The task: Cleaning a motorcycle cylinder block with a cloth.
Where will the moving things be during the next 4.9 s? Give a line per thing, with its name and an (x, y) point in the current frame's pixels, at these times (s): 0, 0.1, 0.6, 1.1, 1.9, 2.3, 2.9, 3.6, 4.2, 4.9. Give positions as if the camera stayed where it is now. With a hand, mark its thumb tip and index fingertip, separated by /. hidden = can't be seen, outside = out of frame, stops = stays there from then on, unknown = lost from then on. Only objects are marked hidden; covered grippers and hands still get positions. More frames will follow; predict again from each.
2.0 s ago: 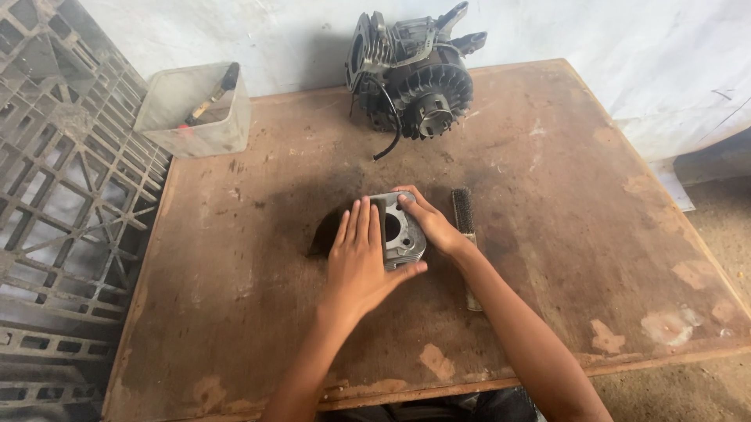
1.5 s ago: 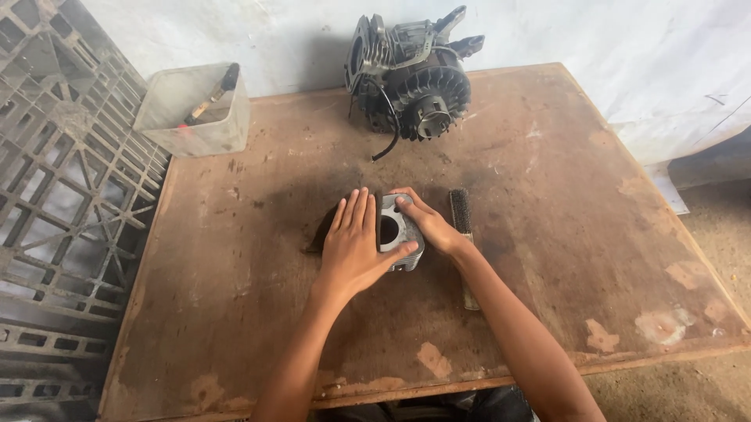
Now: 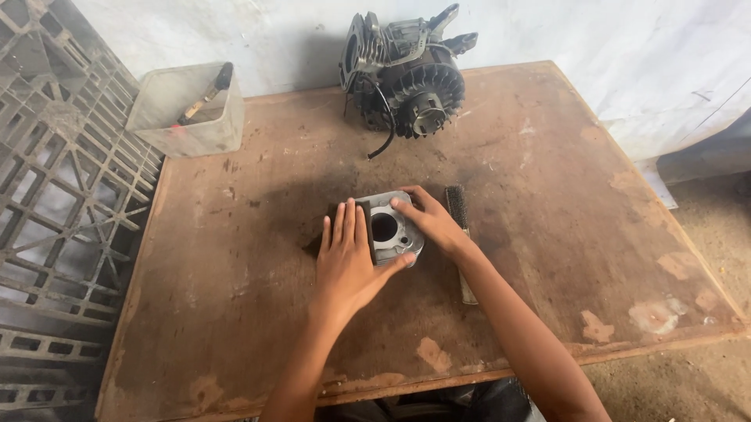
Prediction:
dark olive cloth: (343, 232) (345, 221) (350, 226) (351, 235) (359, 223) (359, 221) (353, 222) (358, 226) (353, 232) (350, 248)
left hand: (413, 257)/(359, 211) (408, 239)/(360, 197) (412, 246)/(364, 204) (415, 265)/(369, 219) (422, 242)/(376, 196) (415, 239)/(369, 196) (413, 245)/(364, 200) (425, 253)/(375, 206) (415, 251)/(369, 211) (414, 291)/(361, 229)
right hand: (391, 203)/(394, 192) (384, 226)/(395, 196) (396, 228)/(400, 199) (389, 213)/(400, 194) (397, 219)/(402, 190) (401, 222)/(392, 194) (400, 220)/(393, 191) (400, 219)/(394, 192) (395, 220)/(389, 195) (401, 218)/(392, 198)

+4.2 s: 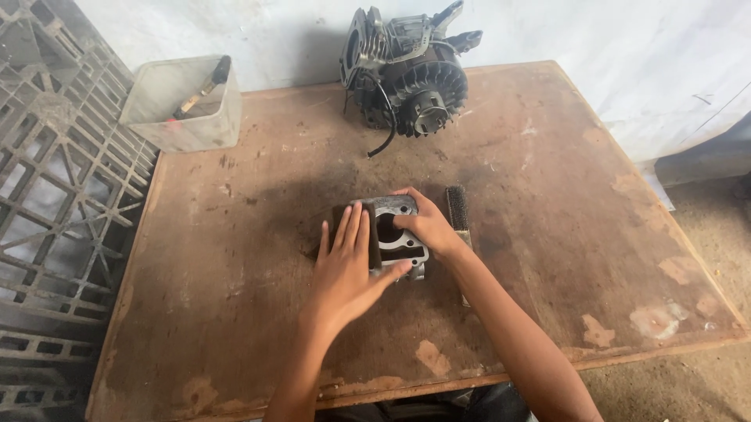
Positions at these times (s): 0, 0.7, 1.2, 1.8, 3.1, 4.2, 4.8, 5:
dark olive cloth: (349, 236) (345, 253) (347, 250) (351, 250) (346, 233) (345, 241) (347, 234) (348, 224)
left hand: (412, 257)/(364, 214) (410, 297)/(356, 233) (424, 291)/(367, 238) (428, 300)/(373, 240) (417, 261)/(364, 215) (421, 265)/(364, 224) (420, 258)/(367, 216) (416, 246)/(368, 205)

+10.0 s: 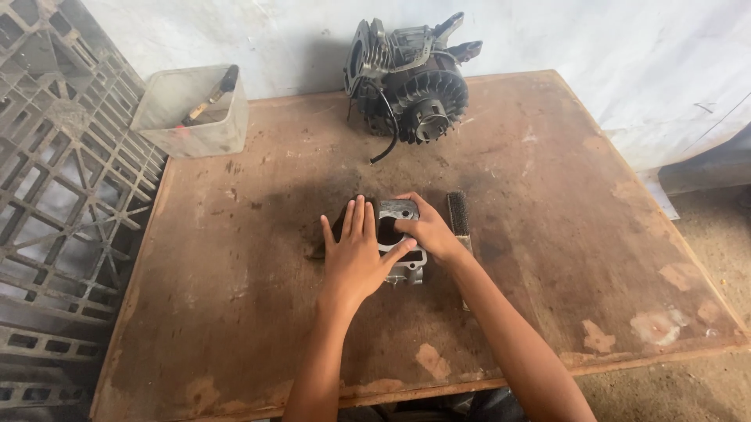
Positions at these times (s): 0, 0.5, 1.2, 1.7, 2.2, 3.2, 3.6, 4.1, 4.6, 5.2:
dark olive cloth: (349, 229) (349, 235) (349, 226) (348, 232) (347, 253) (356, 254) (347, 232) stops
left hand: (413, 242)/(368, 208) (413, 250)/(368, 216) (413, 235)/(370, 204) (412, 246)/(369, 212) (411, 281)/(363, 234) (434, 294)/(375, 250) (422, 260)/(366, 213) (417, 253)/(363, 210) stops

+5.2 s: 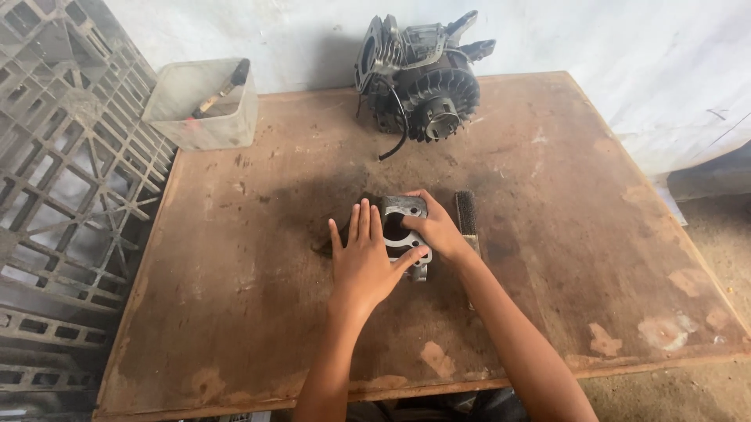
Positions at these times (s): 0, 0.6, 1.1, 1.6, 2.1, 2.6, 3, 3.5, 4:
left hand: (426, 249)/(374, 211) (428, 253)/(380, 215) (424, 242)/(378, 206) (421, 252)/(370, 209) (425, 261)/(375, 217) (429, 268)/(374, 227) (435, 297)/(377, 250) (428, 282)/(375, 230) (425, 259)/(374, 223)

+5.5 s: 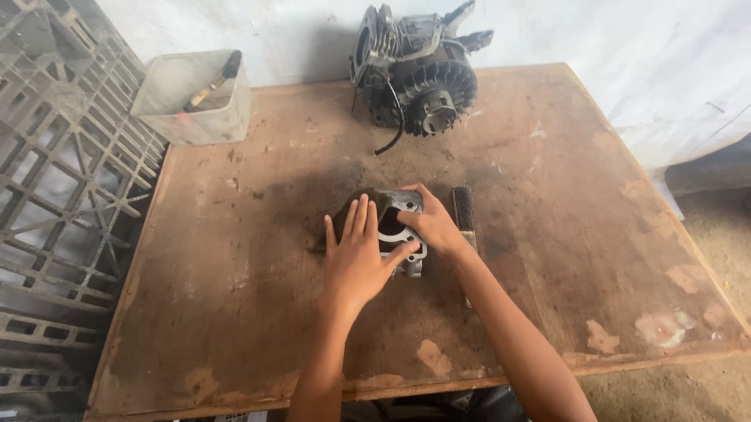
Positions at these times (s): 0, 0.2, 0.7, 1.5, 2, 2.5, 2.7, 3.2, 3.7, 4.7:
dark olive cloth: (354, 218) (357, 219) (355, 217) (356, 230) (357, 228) (358, 224) (357, 227) (355, 238) (357, 232) (366, 218)
left hand: (417, 246)/(370, 208) (422, 248)/(375, 210) (416, 234)/(372, 201) (424, 287)/(368, 236) (423, 279)/(371, 236) (424, 260)/(373, 226) (417, 274)/(367, 228) (419, 299)/(368, 247) (421, 279)/(375, 242) (421, 248)/(383, 217)

